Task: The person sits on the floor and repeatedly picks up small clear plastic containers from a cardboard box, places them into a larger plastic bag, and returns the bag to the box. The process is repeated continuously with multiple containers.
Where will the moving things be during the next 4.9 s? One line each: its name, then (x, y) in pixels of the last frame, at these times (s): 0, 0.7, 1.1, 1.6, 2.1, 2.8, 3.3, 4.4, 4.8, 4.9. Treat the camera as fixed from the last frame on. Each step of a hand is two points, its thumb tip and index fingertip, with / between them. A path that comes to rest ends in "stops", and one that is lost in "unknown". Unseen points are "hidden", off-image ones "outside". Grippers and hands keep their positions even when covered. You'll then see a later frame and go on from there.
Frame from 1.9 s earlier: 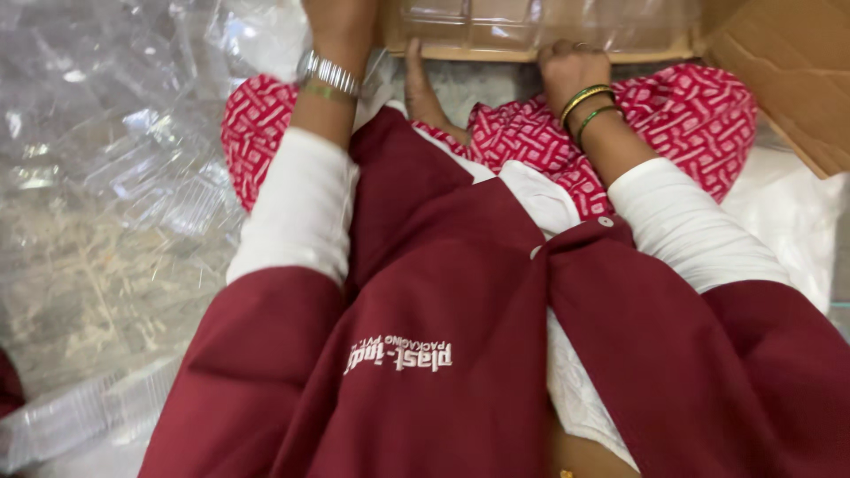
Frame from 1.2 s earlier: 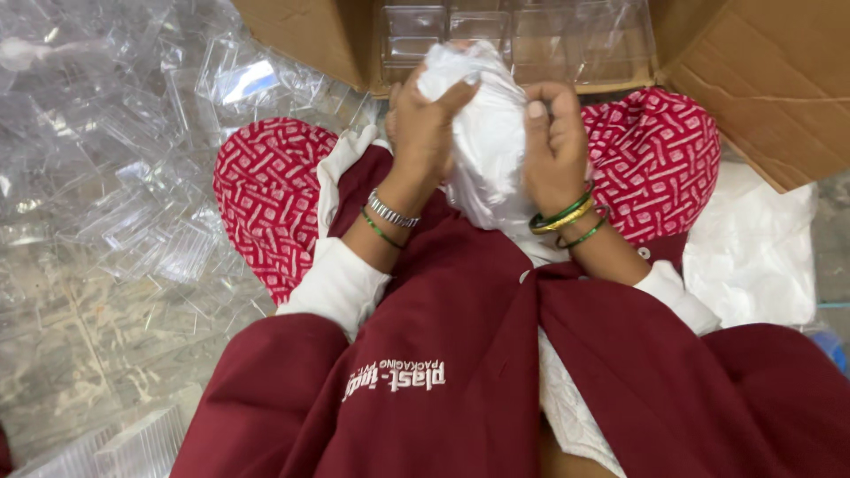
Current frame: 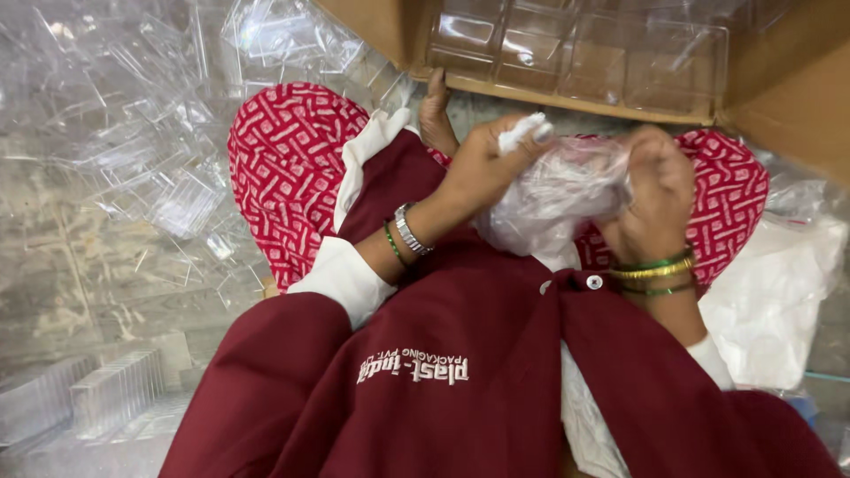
bundle of thin plastic bags: (531, 199) (435, 163) (470, 170) (504, 168) (470, 177) (483, 191) (463, 192) (566, 177) (571, 159) (569, 162)
clear plastic bag: (578, 173) (469, 108) (504, 86) (454, 78) (437, 125) (524, 211) (499, 211) hidden hidden hidden
left hand: (540, 136)/(545, 143) (404, 45)/(413, 47) (415, 68)/(434, 83) (448, 102)/(458, 99) (429, 104)/(438, 103) (548, 103)/(537, 126) (538, 181)/(528, 180) (602, 133)/(630, 73) (597, 114)/(611, 20) (600, 121)/(613, 25)
right hand: (631, 145)/(617, 160) (564, 42)/(558, 73) (570, 4)/(564, 14) (480, 21)/outside (523, 23)/(520, 37) (650, 197)/(628, 172) (636, 201)/(612, 181) (800, 240)/(831, 237) (833, 170)/outside (679, 163)/(708, 131)

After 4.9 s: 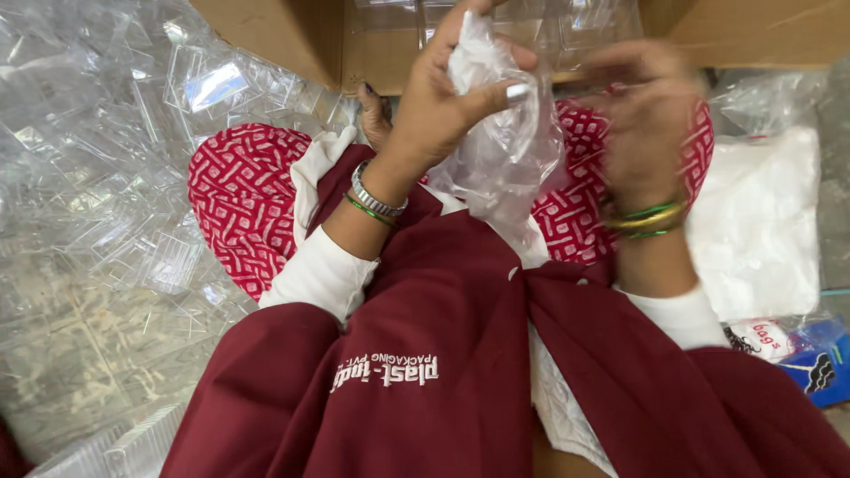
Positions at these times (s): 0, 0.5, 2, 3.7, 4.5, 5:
bundle of thin plastic bags: (494, 133) (445, 166) (392, 151) (412, 121) (425, 106) (442, 165)
clear plastic bag: hidden (511, 124) (448, 70) outside (438, 22) (436, 140)
left hand: (510, 87)/outside (469, 106)/(471, 64) (400, 58)/(394, 42) outside outside/(386, 7) (446, 108)/(463, 117)
right hand: (611, 108)/(631, 70) (515, 86)/(536, 50) (511, 41)/(507, 21) unknown

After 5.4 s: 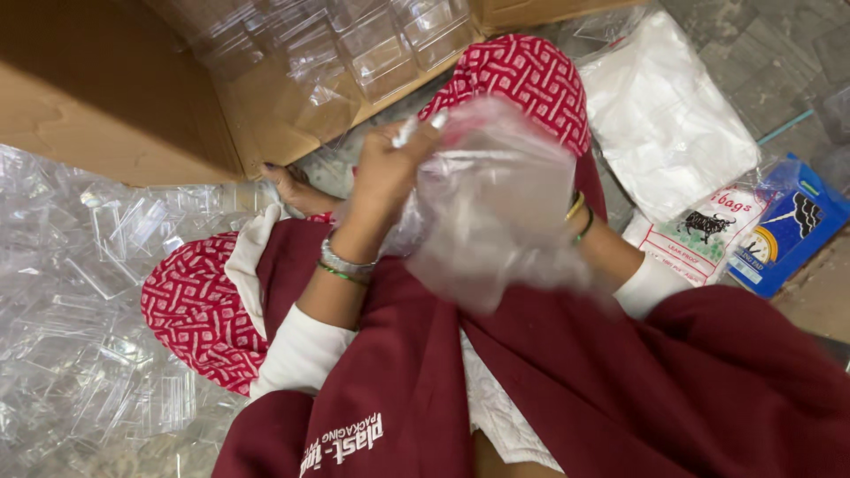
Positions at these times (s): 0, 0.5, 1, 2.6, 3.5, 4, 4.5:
bundle of thin plastic bags: (405, 206) (391, 171) (371, 163) (375, 89) (363, 184) (391, 151) (371, 127)
clear plastic bag: (498, 206) (733, 33) hidden hidden hidden hidden hidden
clear plastic bag: hidden hidden hidden outside (425, 113) (752, 38) hidden
left hand: (435, 132)/(437, 144) (393, 125)/(375, 103) (363, 110)/(347, 95) outside (355, 103)/(368, 103) (398, 91)/(376, 54) (316, 37)/(329, 24)
right hand: (511, 141)/(463, 125) (707, 34)/(744, 14) (545, 46)/outside outside (416, 130)/(391, 111) (758, 46)/(765, 36) outside

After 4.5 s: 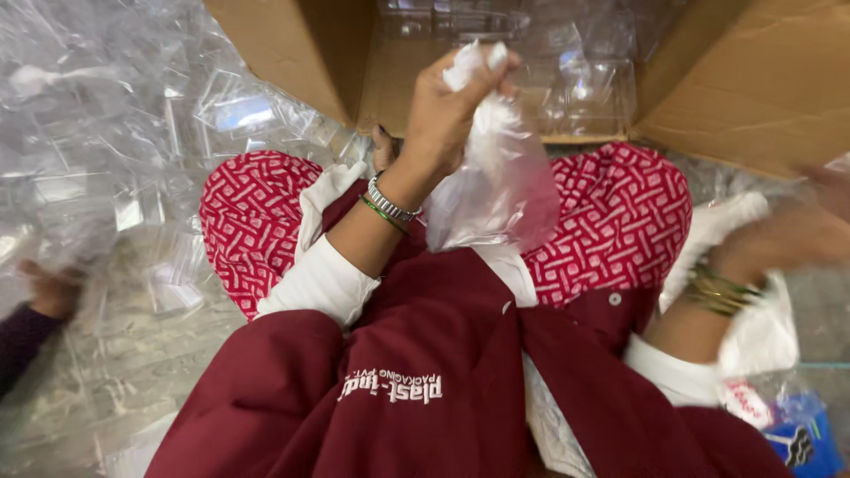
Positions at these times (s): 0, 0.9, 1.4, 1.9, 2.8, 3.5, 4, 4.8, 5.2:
bundle of thin plastic bags: (491, 159) (419, 160) (478, 31) (429, 26) (444, 207) (495, 184) (458, 200) (490, 216) (478, 209)
clear plastic bag: hidden (457, 111) outside outside (651, 278) hidden hidden hidden hidden
clear plastic bag: hidden hidden hidden hidden hidden hidden (499, 166) (590, 162) (532, 148)
left hand: (500, 63)/(514, 56) (418, 44)/(428, 52) outside outside (543, 173)/(542, 174) (506, 121)/(534, 113) (472, 150)/(466, 128) (535, 138)/(535, 150) (507, 110)/(505, 107)
right hand: (780, 159)/(816, 158) (496, 45)/(492, 65) unknown

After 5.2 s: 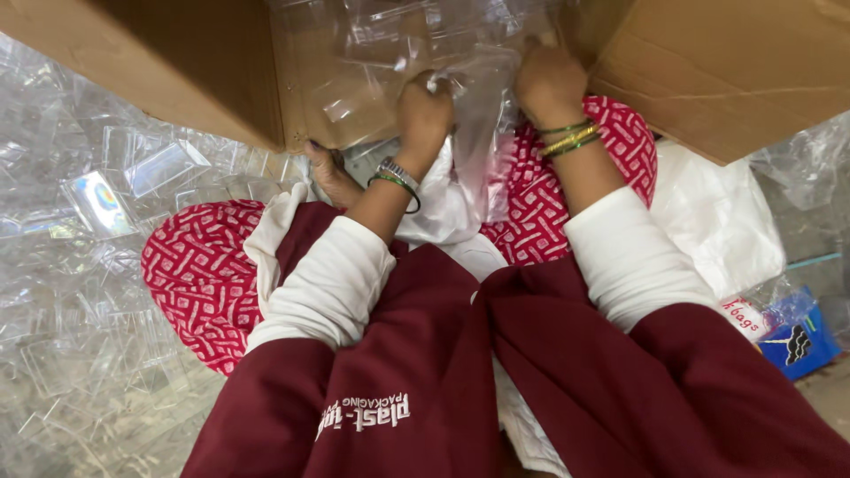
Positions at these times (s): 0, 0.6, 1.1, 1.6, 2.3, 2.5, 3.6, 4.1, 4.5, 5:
bundle of thin plastic bags: (445, 193) (462, 192) (420, 198) (454, 253) (444, 184) (441, 172) (420, 159) (441, 99) (430, 104) (433, 189)
clear plastic bag: (485, 113) (481, 117) (459, 122) (566, 234) (776, 119) hidden hidden hidden hidden hidden
clear plastic bag: hidden hidden hidden hidden hidden hidden (462, 112) (458, 5) outside (497, 125)
left hand: (447, 81)/(444, 76) (455, 107)/(442, 79) (414, 108)/(413, 106) (524, 172)/(528, 179) (434, 104)/(458, 87) (412, 87)/(454, 55) (420, 80)/(430, 83) outside outside (437, 118)/(448, 110)
right hand: (535, 57)/(533, 55) (511, 94)/(500, 74) (518, 127)/(514, 95) (550, 239)/(546, 184) (811, 108)/(791, 123) (767, 79)/(781, 78) (505, 51)/(487, 85) outside outside (483, 138)/(481, 94)

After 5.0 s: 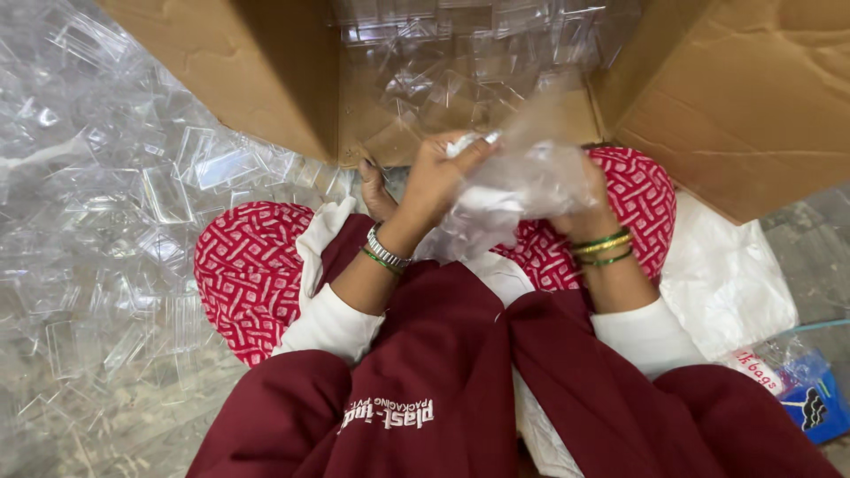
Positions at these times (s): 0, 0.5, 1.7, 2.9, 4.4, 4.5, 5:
bundle of thin plastic bags: (471, 212) (477, 223) (461, 230) (437, 231) (505, 279) (509, 279) (522, 251)
clear plastic bag: (538, 159) (684, 171) hidden hidden hidden hidden hidden
small clear plastic container: hidden hidden hidden hidden (551, 187) (559, 192) (637, 201)
left hand: (483, 149)/(493, 144) (520, 172)/(507, 159) (475, 192)/(462, 182) (425, 203)/(415, 185) (527, 226)/(535, 166) (528, 228)/(535, 165) (561, 211)/(572, 144)
right hand: (527, 168)/(527, 132) (726, 211)/(731, 185) (512, 160)/(520, 148) (394, 94)/(412, 68) (550, 270)/(611, 141) (554, 275)/(617, 144) (603, 230)/(682, 155)

